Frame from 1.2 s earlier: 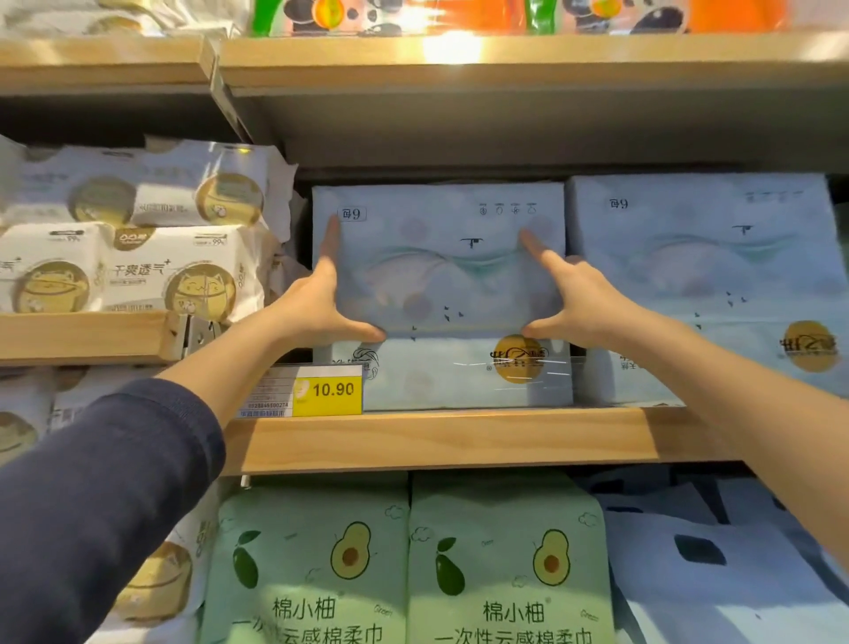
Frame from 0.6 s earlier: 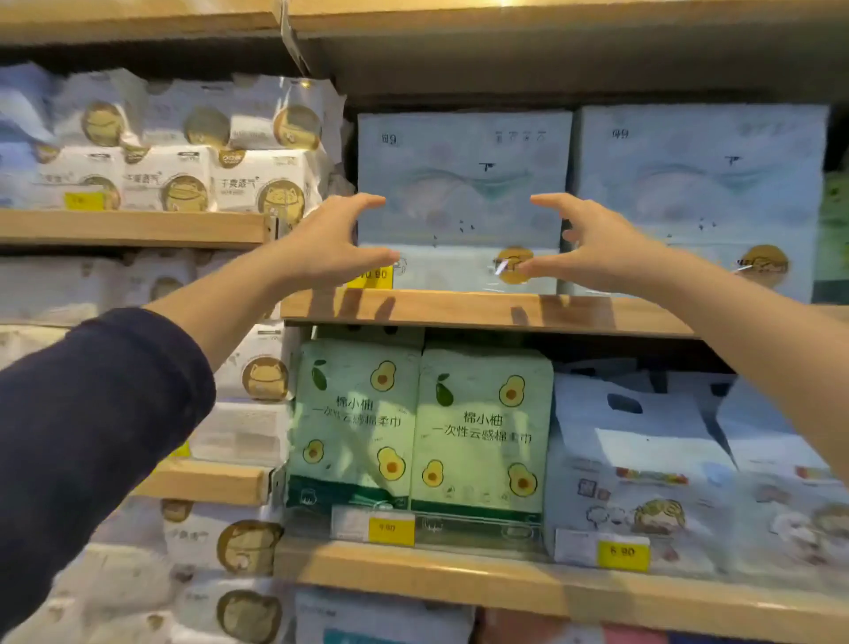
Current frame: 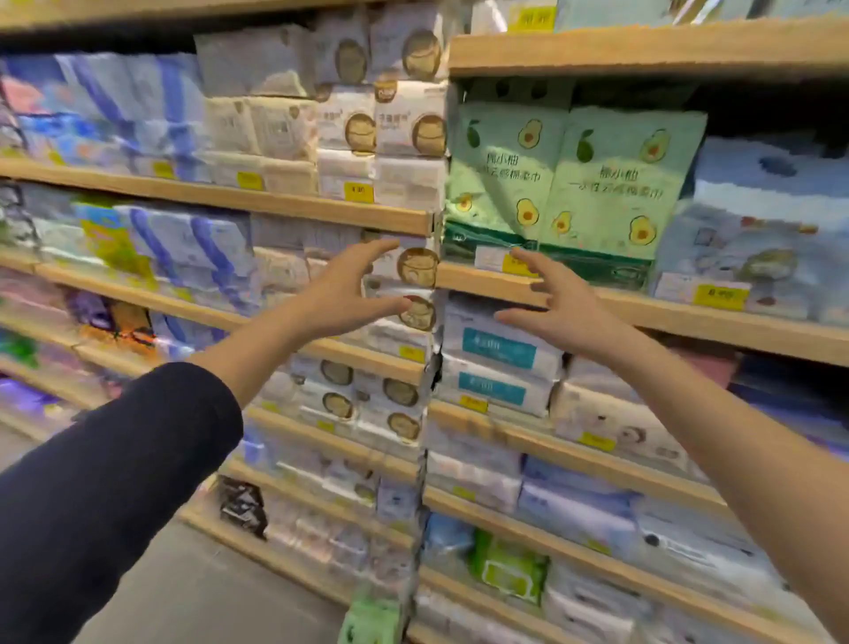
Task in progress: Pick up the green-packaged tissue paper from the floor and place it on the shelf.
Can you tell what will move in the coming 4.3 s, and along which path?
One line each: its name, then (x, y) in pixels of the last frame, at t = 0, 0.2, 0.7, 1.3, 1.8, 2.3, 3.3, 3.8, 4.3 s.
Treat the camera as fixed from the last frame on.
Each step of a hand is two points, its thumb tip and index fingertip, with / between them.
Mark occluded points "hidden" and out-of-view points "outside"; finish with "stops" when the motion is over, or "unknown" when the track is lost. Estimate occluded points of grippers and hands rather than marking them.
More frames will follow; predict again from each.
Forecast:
green avocado-print tissue pack: (370, 625) (370, 625) (370, 625) (370, 625) outside outside (405, 467) outside outside
left hand: (412, 295)/(400, 236) (358, 417)/(357, 358) (324, 583)/(325, 526) outside/(335, 624) outside/(341, 631) outside/(340, 627) (403, 520)/(379, 427) (767, 462)/(744, 282) unknown
right hand: (492, 313)/(506, 248) (424, 443)/(436, 381) (380, 609)/(400, 549) outside/(391, 637) outside outside/(380, 639) (436, 532)/(462, 455) outside unknown

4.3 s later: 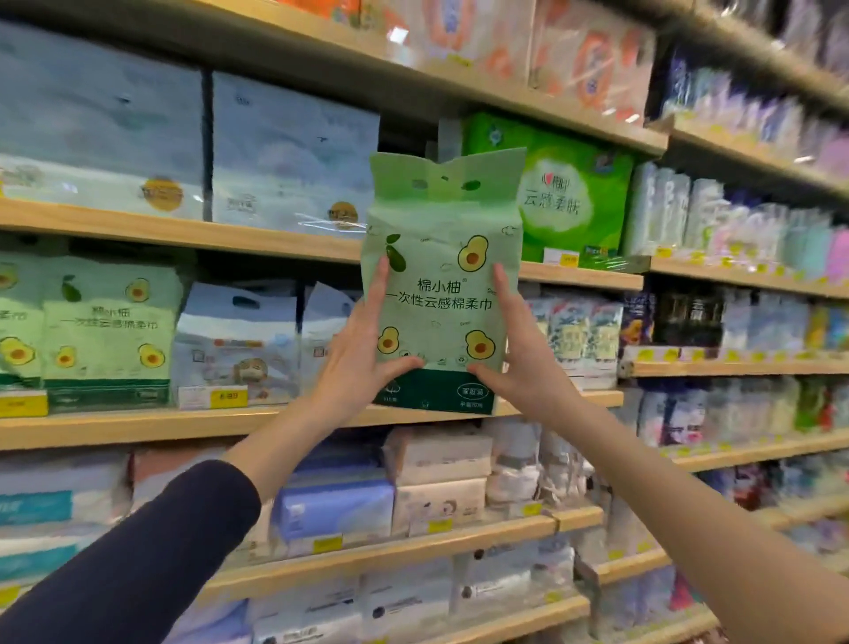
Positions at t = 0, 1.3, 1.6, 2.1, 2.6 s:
green avocado-print tissue pack: (442, 284) (436, 119) (433, 141) (422, 176) (420, 181)
left hand: (428, 358)/(384, 253) (421, 182)/(398, 98) (418, 195)/(402, 119) (416, 219)/(400, 139) (407, 216)/(400, 156)
right hand: (468, 359)/(495, 264) (451, 184)/(474, 112) (440, 199)/(467, 130) (431, 224)/(453, 148) (431, 223)/(443, 173)

